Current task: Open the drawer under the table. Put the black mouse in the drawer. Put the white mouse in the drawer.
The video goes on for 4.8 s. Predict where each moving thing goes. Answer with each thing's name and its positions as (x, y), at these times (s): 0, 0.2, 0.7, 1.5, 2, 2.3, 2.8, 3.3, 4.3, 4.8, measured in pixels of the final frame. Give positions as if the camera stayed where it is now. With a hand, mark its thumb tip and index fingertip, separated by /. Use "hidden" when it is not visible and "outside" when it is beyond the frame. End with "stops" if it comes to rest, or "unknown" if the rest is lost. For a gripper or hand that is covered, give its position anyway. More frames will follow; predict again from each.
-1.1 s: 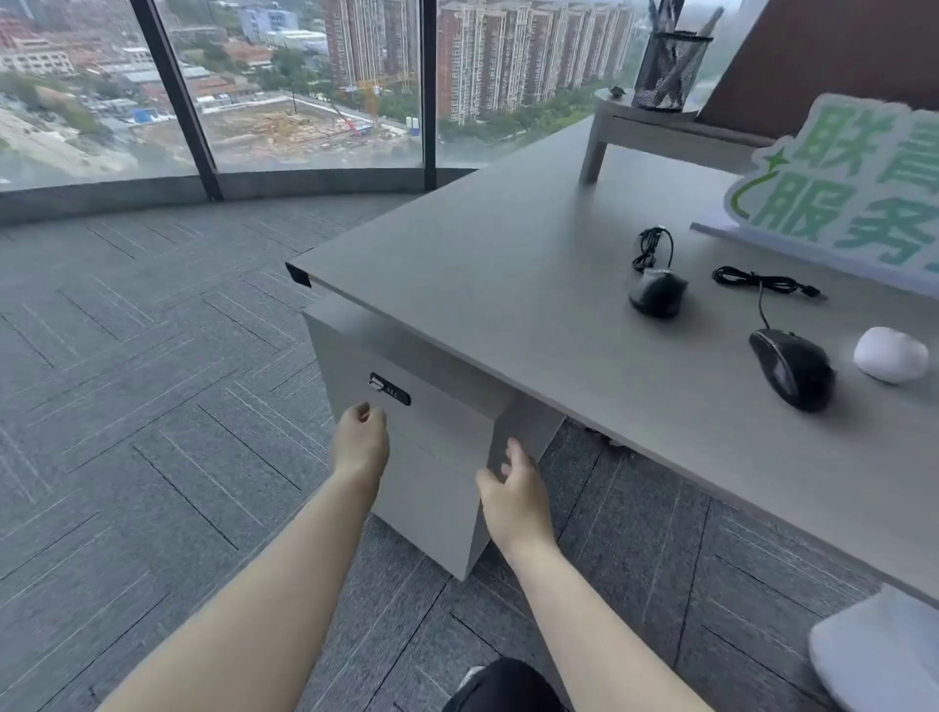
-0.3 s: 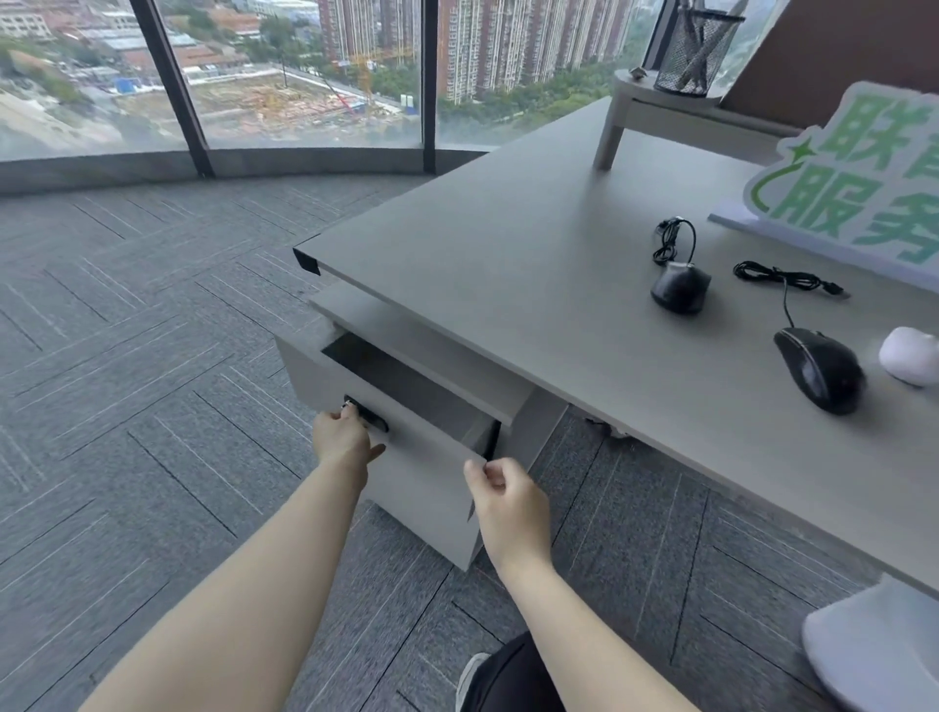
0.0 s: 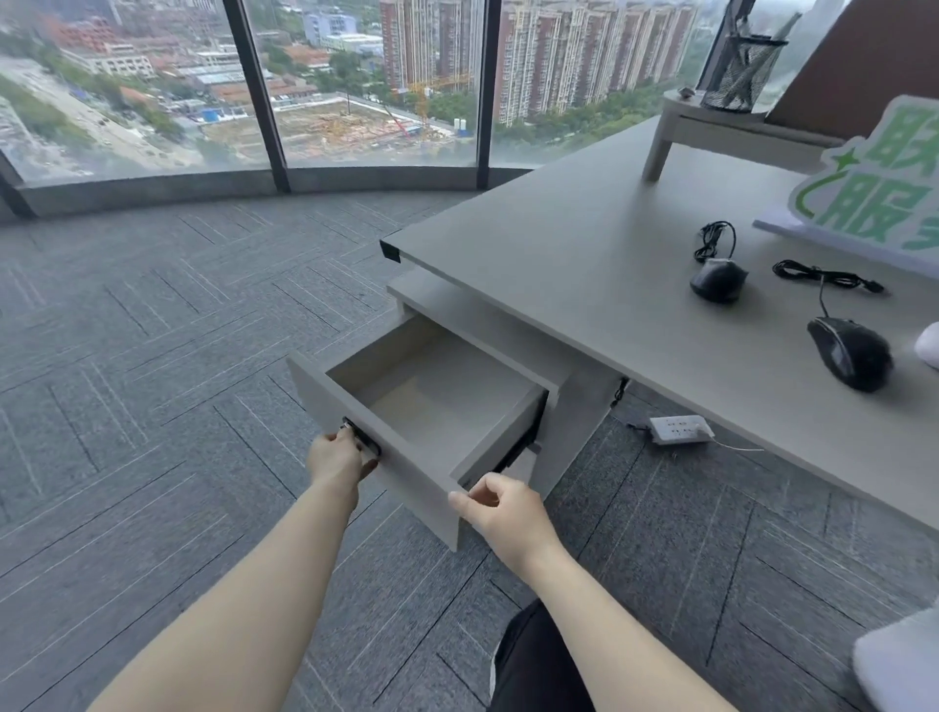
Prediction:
grey cabinet drawer: (425, 411) (399, 440) (364, 466) (376, 454) stops
small black wired mouse: (717, 280) (717, 280) (717, 280) (733, 279) (712, 254) (593, 163) (372, 345) (386, 425) hidden hidden
large black wired mouse: (851, 351) (851, 351) (851, 351) (844, 340) (823, 306) (713, 193) (461, 368) (447, 414) hidden hidden
rounded white mouse: (929, 345) (929, 345) (929, 345) (929, 345) (929, 345) (929, 345) (929, 345) (929, 345) (929, 345) outside
left hand: (346, 432)/(351, 434) (298, 468)/(305, 468) (214, 489)/(213, 478) (754, 307)/(738, 261) (724, 268)/(700, 235) (604, 184)/(576, 142) (387, 356)/(363, 331) (403, 437)/(375, 416) outside outside
right hand: (451, 491)/(470, 514) (391, 557)/(424, 568) (384, 558)/(405, 583) (818, 344)/(851, 316) (807, 320)/(830, 285) (691, 212)/(726, 165) (454, 378)/(462, 344) (457, 430)/(452, 397) outside outside

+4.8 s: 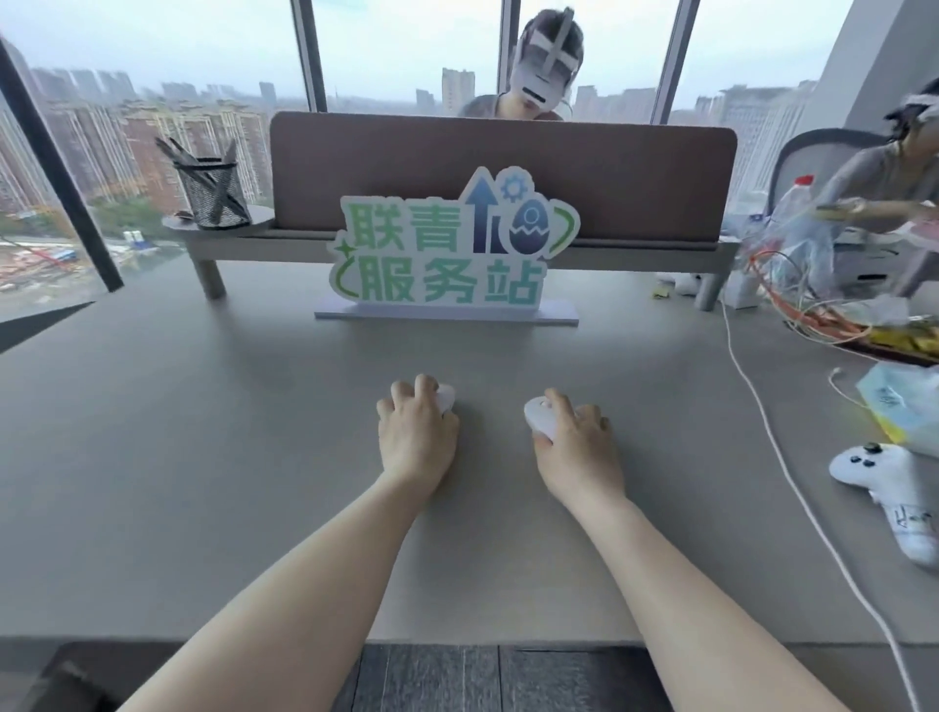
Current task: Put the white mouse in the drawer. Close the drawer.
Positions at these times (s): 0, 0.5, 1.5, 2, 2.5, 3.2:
rounded white mouse: (439, 399) outside hidden hidden hidden hidden
flat oval white mouse: (547, 417) outside hidden hidden hidden hidden
left hand: (441, 412)/(430, 391) outside outside unknown
right hand: (543, 429)/(551, 393) outside outside outside outside outside/(68, 688)

